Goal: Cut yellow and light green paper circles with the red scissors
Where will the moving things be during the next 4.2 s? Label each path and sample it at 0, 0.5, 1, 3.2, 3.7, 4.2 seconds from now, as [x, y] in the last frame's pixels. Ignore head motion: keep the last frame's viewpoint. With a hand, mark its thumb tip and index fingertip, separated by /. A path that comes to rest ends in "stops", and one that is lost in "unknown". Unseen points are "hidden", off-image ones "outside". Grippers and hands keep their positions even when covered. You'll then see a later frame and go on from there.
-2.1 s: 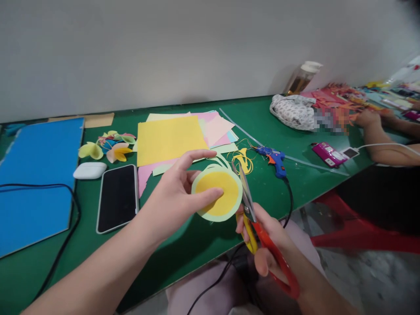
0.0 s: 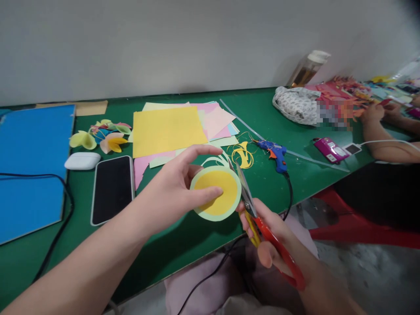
yellow and light green paper circles: [216, 193] [215, 194] [215, 196] [217, 205] [217, 208] [216, 204]
red scissors with one yellow handle: [259, 223] [262, 224] [267, 225] [290, 224] [295, 222] hidden
left hand: [225, 186]/[218, 154] [223, 188]/[218, 156] [224, 191]/[221, 159] [222, 201]/[228, 168] [221, 204]/[227, 171] [222, 200]/[227, 165]
right hand: [257, 249]/[239, 204] [251, 261]/[245, 213] [251, 214]/[245, 218] [270, 218]/[273, 226] [281, 228]/[276, 227] unknown

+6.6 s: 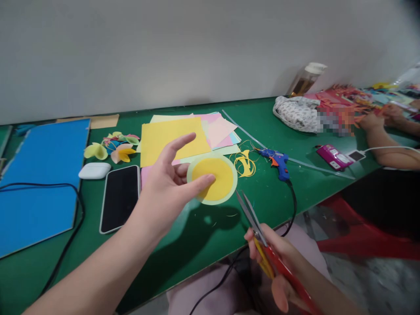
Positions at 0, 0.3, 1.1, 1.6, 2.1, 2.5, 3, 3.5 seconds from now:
yellow and light green paper circles: [213, 179] [215, 184] [222, 192] [222, 193] stops
red scissors with one yellow handle: [265, 249] [263, 247] [260, 234] [260, 234] [261, 233] [261, 233] [264, 233] [265, 233]
left hand: [214, 174]/[192, 136] [217, 179]/[197, 140] [226, 186]/[210, 151] [225, 186]/[211, 151] [225, 187]/[212, 151] [226, 187]/[213, 152] [226, 189]/[216, 153] [225, 190]/[215, 154]

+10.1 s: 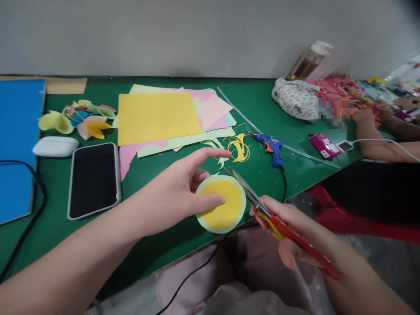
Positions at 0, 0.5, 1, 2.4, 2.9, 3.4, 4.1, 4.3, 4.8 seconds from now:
yellow and light green paper circles: [220, 204] [220, 206] [220, 210] [219, 221] [218, 226] [219, 219] [220, 188] [218, 179] [195, 155]
red scissors with one yellow handle: hidden [278, 221] [283, 223] hidden hidden [310, 204] [262, 186] [261, 182] [257, 233]
left hand: [227, 196]/[227, 157] [227, 198]/[228, 160] [224, 204]/[230, 164] [221, 212]/[237, 176] [220, 219]/[238, 185] [221, 212]/[237, 173] [226, 185]/[224, 147] [224, 174]/[212, 139] [200, 146]/[174, 103]

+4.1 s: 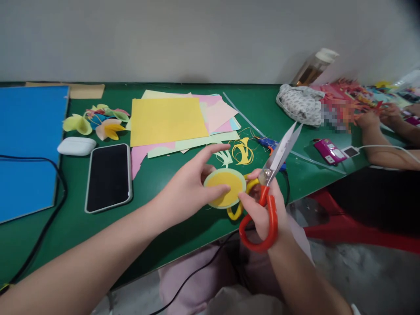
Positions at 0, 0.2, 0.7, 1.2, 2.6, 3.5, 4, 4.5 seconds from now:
yellow and light green paper circles: [224, 188] [223, 180] [203, 157] [210, 169] [216, 178] stops
red scissors with one yellow handle: [264, 187] [263, 184] [259, 232] [246, 225] [252, 219] stops
left hand: [230, 186]/[229, 150] [229, 175]/[218, 142] [208, 149]/[185, 110] [219, 158]/[194, 117] [224, 169]/[209, 132] stops
right hand: [237, 194]/[248, 180] [237, 185]/[252, 174] [253, 259]/[239, 219] [230, 203]/[224, 213] [259, 251]/[234, 213] [255, 239]/[233, 210] [246, 245]/[231, 210] [252, 233]/[237, 212]

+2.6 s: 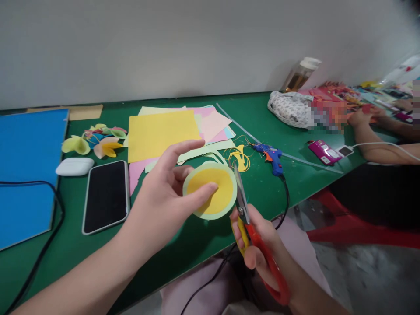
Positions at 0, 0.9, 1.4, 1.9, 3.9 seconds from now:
left hand: [217, 182]/[202, 146] [219, 183]/[204, 147] [218, 182]/[205, 146] [218, 183]/[205, 146] [217, 189]/[210, 148]
right hand: [256, 264]/[233, 224] [252, 252]/[232, 221] [244, 259]/[230, 221] [249, 245]/[235, 222] [246, 257]/[236, 223]

